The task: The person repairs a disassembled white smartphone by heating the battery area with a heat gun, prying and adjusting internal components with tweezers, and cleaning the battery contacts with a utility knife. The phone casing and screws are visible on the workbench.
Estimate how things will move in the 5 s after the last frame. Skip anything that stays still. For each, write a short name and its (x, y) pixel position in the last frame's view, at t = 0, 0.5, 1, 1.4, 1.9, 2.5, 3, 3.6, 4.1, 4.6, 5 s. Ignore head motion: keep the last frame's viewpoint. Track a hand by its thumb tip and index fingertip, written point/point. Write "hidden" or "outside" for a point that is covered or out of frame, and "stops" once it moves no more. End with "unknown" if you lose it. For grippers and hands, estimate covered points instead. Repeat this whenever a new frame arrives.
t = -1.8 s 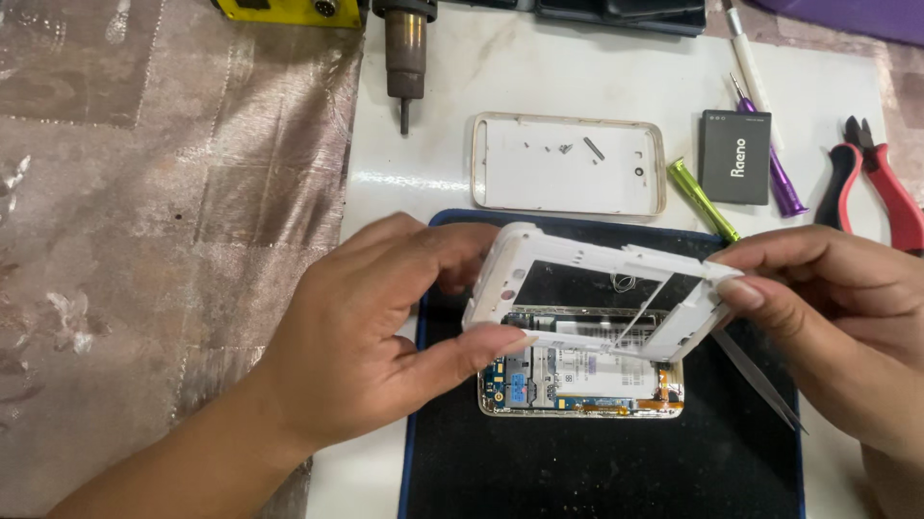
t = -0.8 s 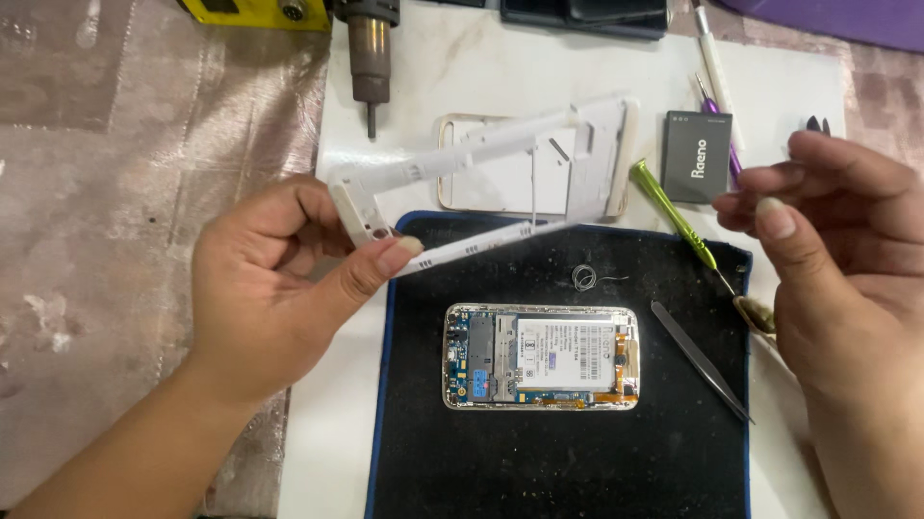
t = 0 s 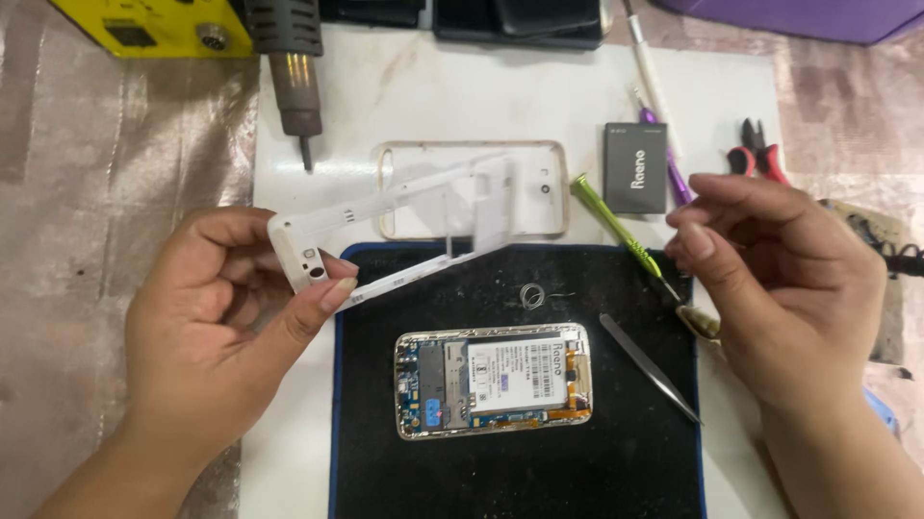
white phone midframe: (401, 226) (422, 266) stops
black Raeno battery: (635, 169) (635, 169) (647, 159) (667, 314) (613, 467) (615, 448) (550, 495) (358, 334) (386, 388) (402, 391) (452, 409)
metal tweezers: (648, 366) (648, 366) (648, 366) (648, 366) (648, 366) (648, 366) (648, 366) (648, 366) (627, 351) (628, 323) (628, 323)
left hand: (333, 289)/(294, 233) (360, 302)/(341, 216) (360, 291)/(317, 201) (545, 420)/(556, 298) (584, 449)/(605, 437) (579, 471)/(601, 393) outside/(574, 349) (366, 327)/(436, 321) (441, 390)/(445, 405) (464, 404)/(464, 368) (485, 415)/(494, 380)
right hand: (694, 237)/(709, 193) (709, 210)/(715, 181) (629, 206)/(665, 158) (642, 307)/(641, 291) (584, 403)/(592, 384) (555, 427)/(583, 384) (561, 495)/(525, 395) (648, 334)/(663, 310) (620, 366)/(612, 321) (726, 294)/(734, 259) (827, 394)/(836, 352)

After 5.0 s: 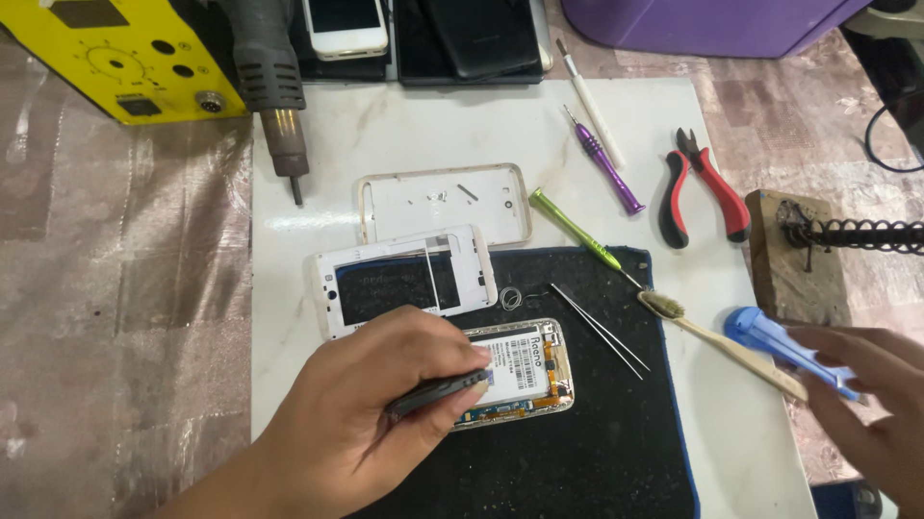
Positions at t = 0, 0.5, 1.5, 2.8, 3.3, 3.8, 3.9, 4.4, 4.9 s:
black Raeno battery: (436, 392) (447, 383) (449, 383) (483, 381) (516, 376) (509, 398) (504, 395) stops
blue utility knife: (791, 352) (811, 324) (516, 291) (677, 319) (731, 306) (697, 332) (689, 341) (689, 360) (676, 368)
left hand: (468, 400)/(472, 366) (475, 394)/(490, 354) (481, 395)/(488, 351) (507, 392)/(505, 354) (528, 392)/(515, 368) (520, 408)/(503, 379) (516, 406)/(497, 379) stops
right hand: (798, 370)/(800, 330) (784, 346)/(800, 302) (630, 361)/(659, 326) (583, 335)/(616, 307) (619, 341)/(646, 310) (589, 355)/(603, 330) (584, 353)/(602, 330) (575, 365)/(590, 351) (572, 379)/(584, 352)

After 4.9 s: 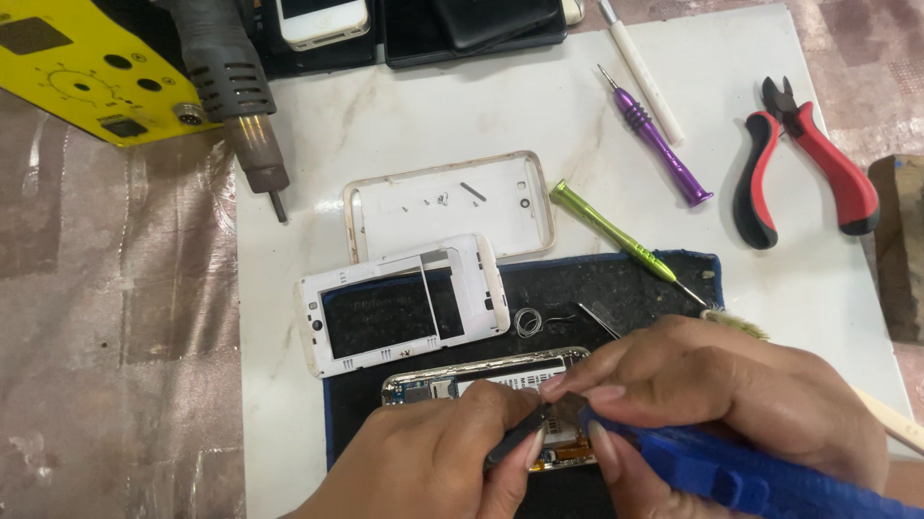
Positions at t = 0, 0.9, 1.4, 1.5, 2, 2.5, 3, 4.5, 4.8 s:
black Raeno battery: (517, 435) (533, 442) (533, 447) (529, 444) (523, 449) (524, 445) (524, 444) (509, 439) (505, 440)
blue utility knife: (744, 474) (742, 480) (745, 486) (747, 483) (738, 487) (716, 492) (713, 492) (761, 437) (764, 446)
right hand: (601, 435)/(615, 408) (608, 430)/(621, 417) (608, 444)/(611, 418) (605, 435)/(617, 413) (606, 436)/(607, 411) (602, 449)/(609, 432) (604, 454)/(608, 426) (605, 423)/(623, 401) (593, 414)/(617, 391)

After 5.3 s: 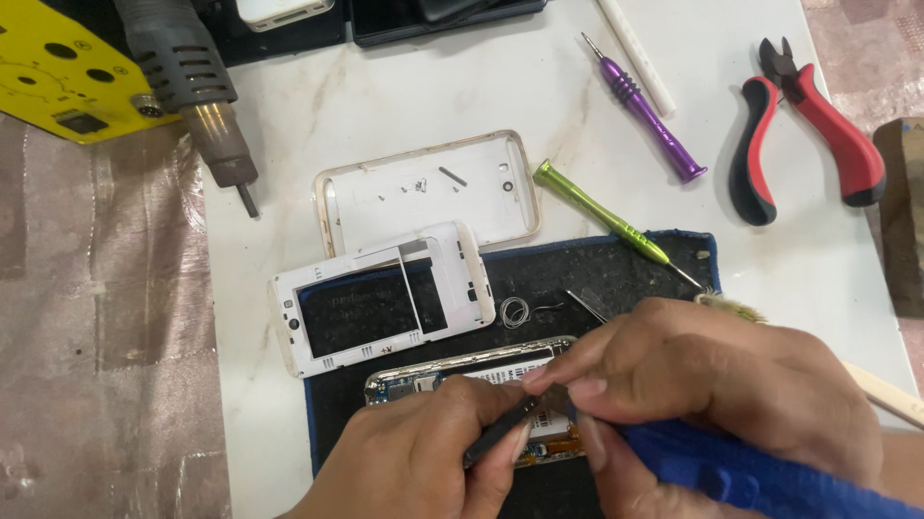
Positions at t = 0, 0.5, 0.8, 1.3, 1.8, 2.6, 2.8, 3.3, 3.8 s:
black Raeno battery: (501, 431) (508, 430) (513, 430) (518, 428) (512, 426) (503, 426) (506, 424) (517, 419) (516, 418)
blue utility knife: (744, 473) (724, 477) (731, 475) (727, 477) (732, 469) (749, 462) (743, 467) (693, 490) (726, 483)
left hand: (516, 444)/(496, 415) (528, 442)/(502, 413) (530, 441)/(502, 411) (531, 443)/(499, 422) (530, 440)/(501, 412) (519, 434)/(501, 403) (524, 435)/(504, 404) (527, 436)/(507, 402) (529, 432)/(508, 395)
right hand: (595, 444)/(603, 406) (591, 437)/(603, 419) (591, 424)/(605, 410) (589, 414)/(616, 413) (586, 429)/(611, 414) (586, 425)/(610, 404) (588, 438)/(612, 402) (583, 430)/(596, 417) (591, 420)/(619, 414)

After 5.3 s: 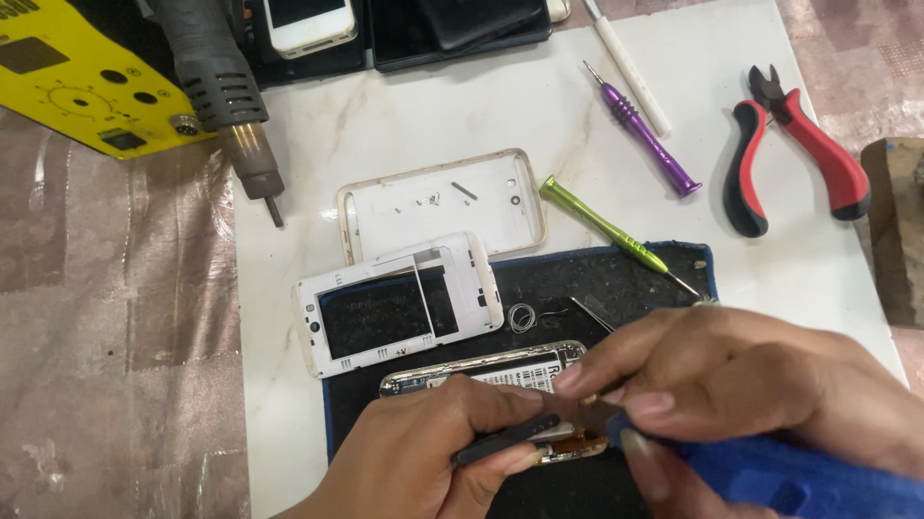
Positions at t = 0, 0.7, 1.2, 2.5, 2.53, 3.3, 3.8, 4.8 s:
black Raeno battery: (505, 438) (501, 437) (505, 431) (505, 425) (505, 425) (510, 427) (509, 416) (509, 414)
blue utility knife: (780, 476) (726, 495) (680, 509) (723, 492) (723, 492) (723, 491) (753, 428) (748, 421)
left hand: (531, 459)/(516, 408) (525, 458)/(511, 414) (524, 443)/(514, 405) (528, 437)/(508, 406) (528, 436)/(508, 407) (533, 441)/(515, 412) (525, 432)/(514, 395) (525, 429)/(510, 399)
right hand: (650, 417)/(652, 394) (593, 470)/(602, 417) (563, 446)/(588, 412) (596, 452)/(615, 412) (596, 453)/(613, 413) (587, 443)/(600, 417) (602, 414)/(613, 390) (600, 429)/(596, 387)

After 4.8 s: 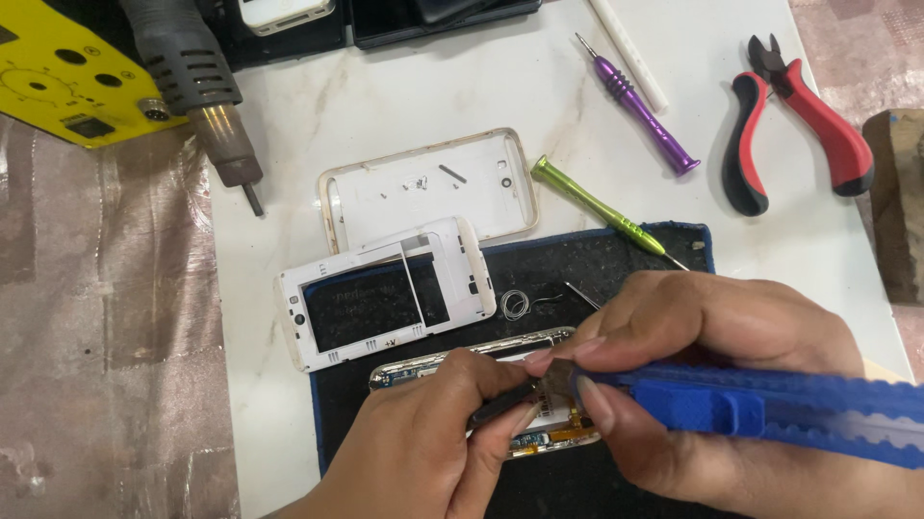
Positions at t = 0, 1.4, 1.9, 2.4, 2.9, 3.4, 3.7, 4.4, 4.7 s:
black Raeno battery: (504, 404) (513, 403) (504, 384) (502, 390) stops
blue utility knife: (751, 407) (714, 465) (750, 378) (735, 435) (742, 415) (744, 416) (743, 392) (720, 464) (735, 424)
right hand: (598, 417)/(592, 374) (586, 400)/(611, 392) (600, 358)/(600, 334) (588, 416)/(595, 372) (586, 414)/(593, 370) (574, 392)/(587, 362) (604, 399)/(610, 359) (574, 405)/(598, 384) (584, 395)/(598, 363)

